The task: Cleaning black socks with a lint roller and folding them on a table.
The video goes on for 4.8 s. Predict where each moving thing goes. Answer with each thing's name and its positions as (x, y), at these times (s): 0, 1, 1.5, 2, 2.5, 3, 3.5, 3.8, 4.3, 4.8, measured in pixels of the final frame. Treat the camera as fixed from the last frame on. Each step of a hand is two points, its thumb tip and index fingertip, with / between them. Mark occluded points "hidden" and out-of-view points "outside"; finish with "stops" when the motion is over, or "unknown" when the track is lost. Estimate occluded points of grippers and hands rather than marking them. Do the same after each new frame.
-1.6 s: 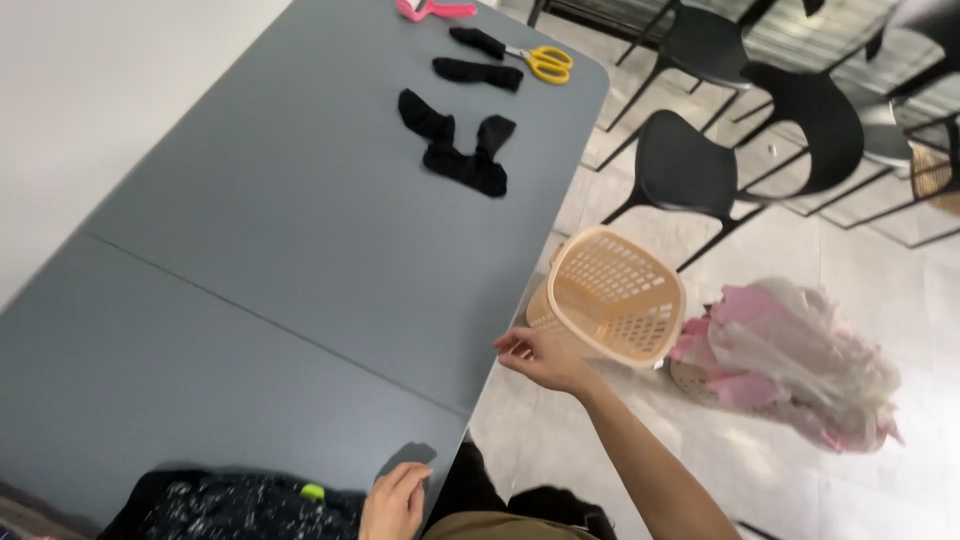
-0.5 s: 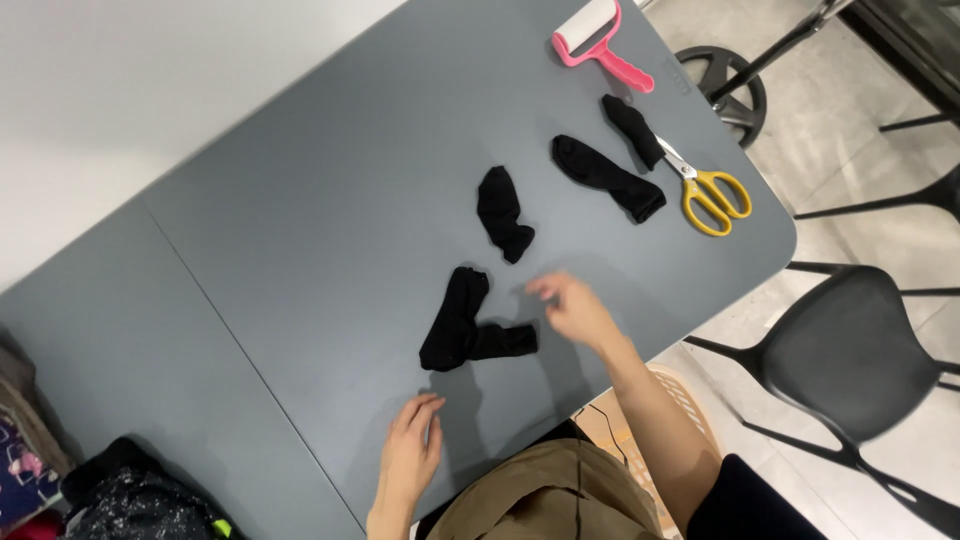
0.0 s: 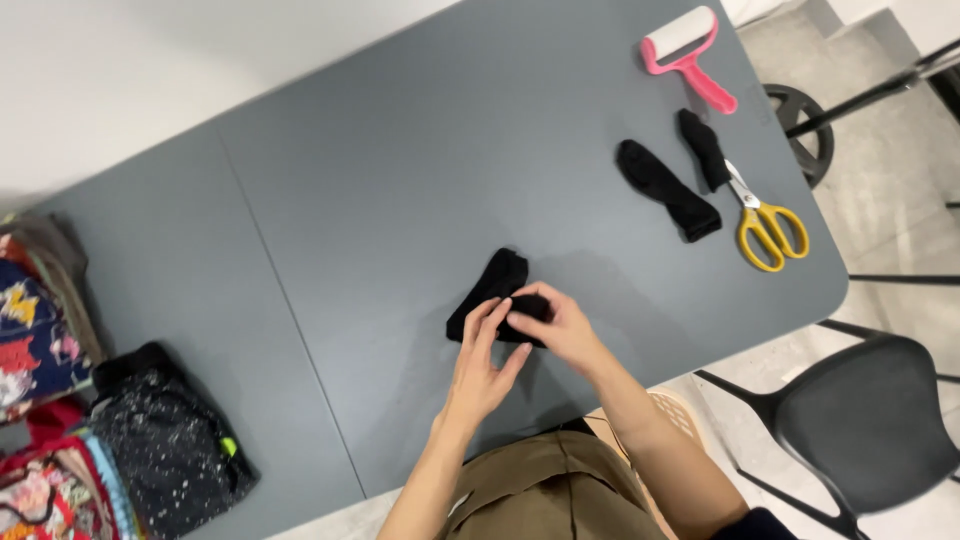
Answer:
black sock with white logo: (528, 310) (320, 481) (337, 465) (353, 452) (299, 448) (292, 460) (270, 504) outside outside outside
left hand: (523, 349)/(508, 305) outside unknown

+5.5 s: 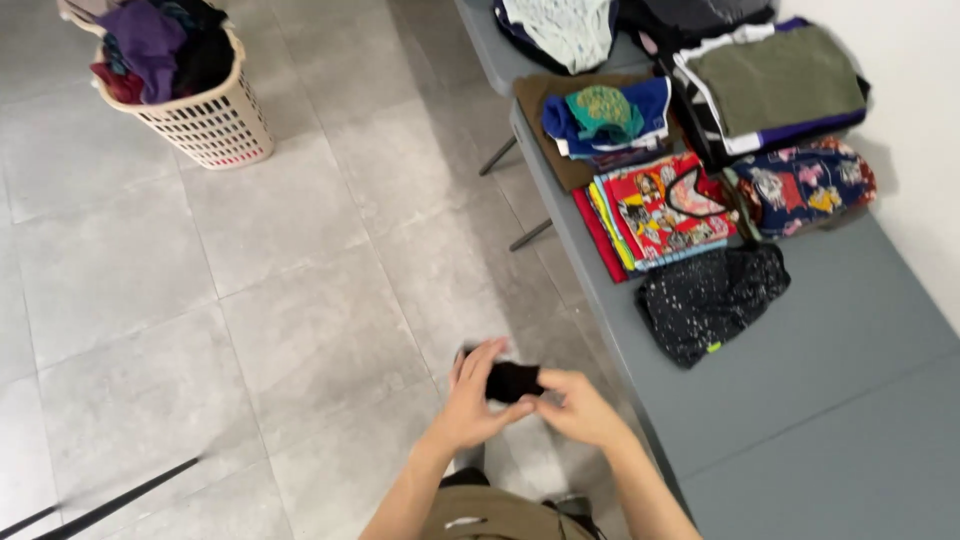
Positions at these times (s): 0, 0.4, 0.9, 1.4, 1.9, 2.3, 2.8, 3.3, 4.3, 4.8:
black sock with white logo: (513, 381) (605, 370) (691, 411) (703, 381) (690, 399) (652, 413) (587, 403) (569, 387) (535, 403) (519, 372)
left hand: (532, 405)/(507, 344) (498, 363)/(519, 349) (701, 366)/(685, 362) (708, 359)/(680, 378) (676, 387)/(666, 386) (654, 405)/(663, 412) (587, 409)/(596, 408) (537, 405)/(542, 416) (525, 404)/(542, 401) (510, 354)/(519, 365)
right hand: (526, 399)/(512, 379) (650, 379)/(645, 361) (709, 403)/(760, 354) (715, 379)/(718, 369) (709, 415)/(720, 400) (664, 396)/(670, 394) (605, 406)/(617, 415) (590, 403)/(602, 377) (567, 375)/(570, 368) (543, 389)/(571, 327)

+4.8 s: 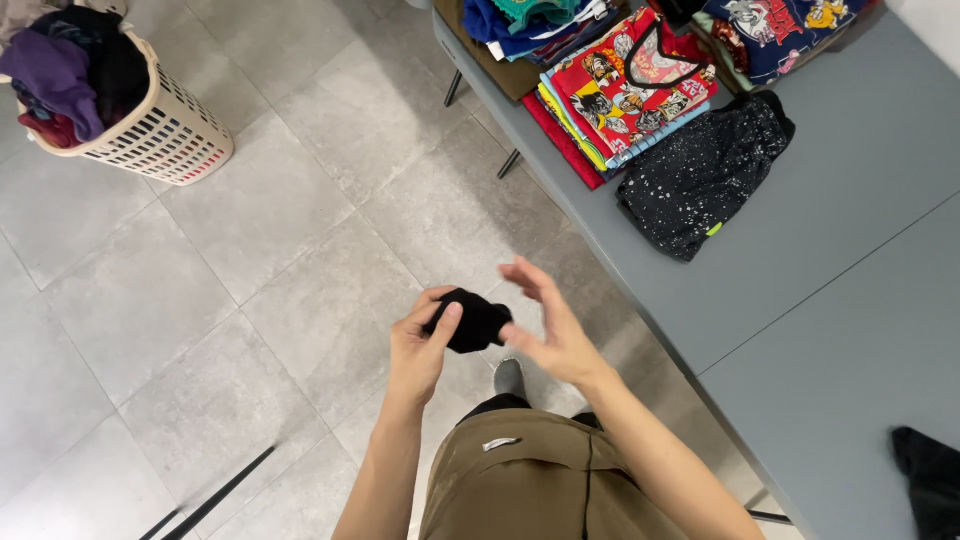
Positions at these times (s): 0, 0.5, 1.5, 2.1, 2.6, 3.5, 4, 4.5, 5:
black sock with white logo: (471, 320) (492, 322) (500, 345) (520, 337) (526, 342) (504, 350) (535, 352) (666, 390) outside
left hand: (456, 304)/(470, 313) (464, 325)/(484, 320) (464, 327)/(481, 349) (480, 333)/(492, 357) (502, 346)/(492, 376) (482, 341)/(451, 361) (470, 336)/(479, 315) (623, 329)/(621, 315) outside/(875, 526)
right hand: (500, 330)/(517, 257) (500, 319)/(499, 300) (550, 302)/(555, 300) (606, 278)/(602, 286) (549, 322)/(552, 342) (568, 297)/(562, 292) (571, 359)/(558, 317) (691, 421)/(696, 387) outside

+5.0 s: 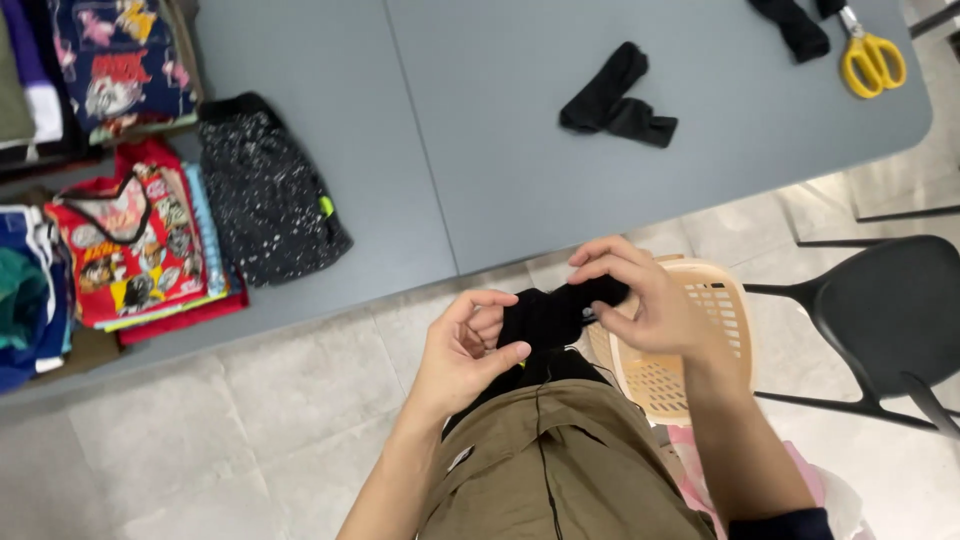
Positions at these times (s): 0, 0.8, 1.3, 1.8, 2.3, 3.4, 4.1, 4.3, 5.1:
black sock with white logo: (552, 314) (773, 284) (748, 267) (689, 237) (601, 221) (525, 211) (534, 211) (529, 212) (537, 215)
left hand: (535, 349)/(522, 295) (759, 279)/(752, 225) (736, 249)/(737, 219) (681, 213)/(682, 187) (550, 230)/(548, 205) (515, 227)/(505, 220) (530, 242)/(532, 234) (529, 240)/(531, 235) (534, 232)/(526, 211)
right hand: (590, 306)/(572, 280) (856, 272)/(868, 238) (772, 287)/(796, 212) (679, 271)/(709, 182) (659, 222)/(665, 194) (530, 211)/(534, 204) (540, 208)/(549, 198) (532, 199)/(536, 199) (559, 198)/(572, 185)

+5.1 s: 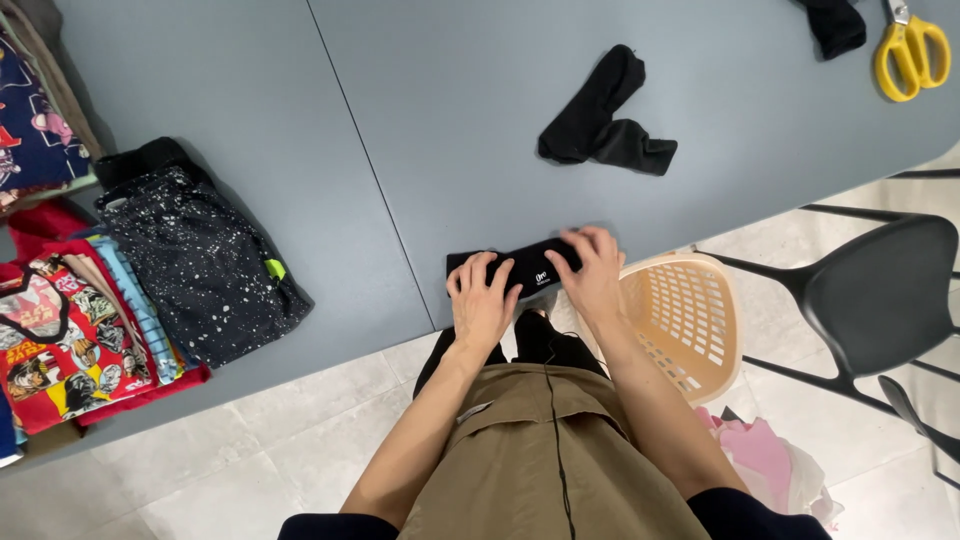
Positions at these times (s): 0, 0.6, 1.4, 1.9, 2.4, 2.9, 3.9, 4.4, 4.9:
black sock with white logo: (522, 268) (503, 257) (491, 248) (493, 244) (457, 250) (450, 256) (486, 257) (488, 256) (501, 254)
pink lint roller: hidden hidden outside outside (482, 258) (488, 263) (595, 255) (584, 243) (607, 280)
left hand: (519, 284)/(510, 262) (504, 275)/(511, 255) (462, 264)/(446, 240) (463, 263)/(445, 240) (430, 278)/(426, 235) (425, 270)/(422, 240) (425, 273)/(423, 240) (427, 269)/(425, 243) (501, 256)/(499, 247)
right hand: (546, 250)/(561, 235) (704, 279)/(708, 268) outside outside (504, 261)/(495, 258) (502, 262)/(503, 259) (617, 260)/(615, 256) (603, 241)/(608, 244) (633, 285)/(624, 286)

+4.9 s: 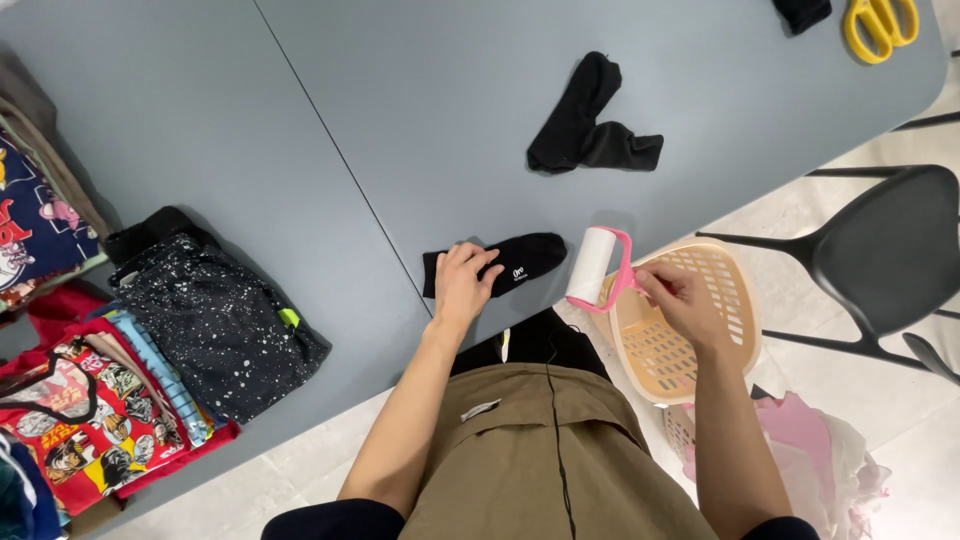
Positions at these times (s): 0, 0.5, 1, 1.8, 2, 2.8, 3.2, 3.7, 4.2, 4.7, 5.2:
black sock with white logo: (501, 262) (500, 266) (486, 268) (475, 268) (485, 264) (469, 275) (474, 272) (471, 265) (461, 273) (479, 275) (486, 269)
pink lint roller: (609, 273) (546, 221) (549, 219) (555, 244) (555, 250) (523, 274) (536, 260) (451, 310) (454, 298) (565, 254) (567, 255)
left hand: (501, 264)/(498, 256) (499, 258)/(495, 261) (454, 316)/(454, 324) (521, 295)/(518, 271) (501, 306)/(497, 282) (457, 298)/(448, 281) (453, 306)/(428, 273) (435, 323)/(414, 287) (434, 320)/(424, 301) (453, 300)/(459, 288) (472, 279)/(465, 265)
right hand: (636, 274)/(627, 276) (564, 230)/(552, 231) (572, 226)/(558, 230) (545, 271)/(554, 255) (554, 273)/(559, 256) (535, 284)/(545, 283) (540, 260)/(552, 257) (455, 311)/(473, 302) (460, 297)/(481, 291) (580, 260)/(583, 253) (583, 257)/(589, 253)

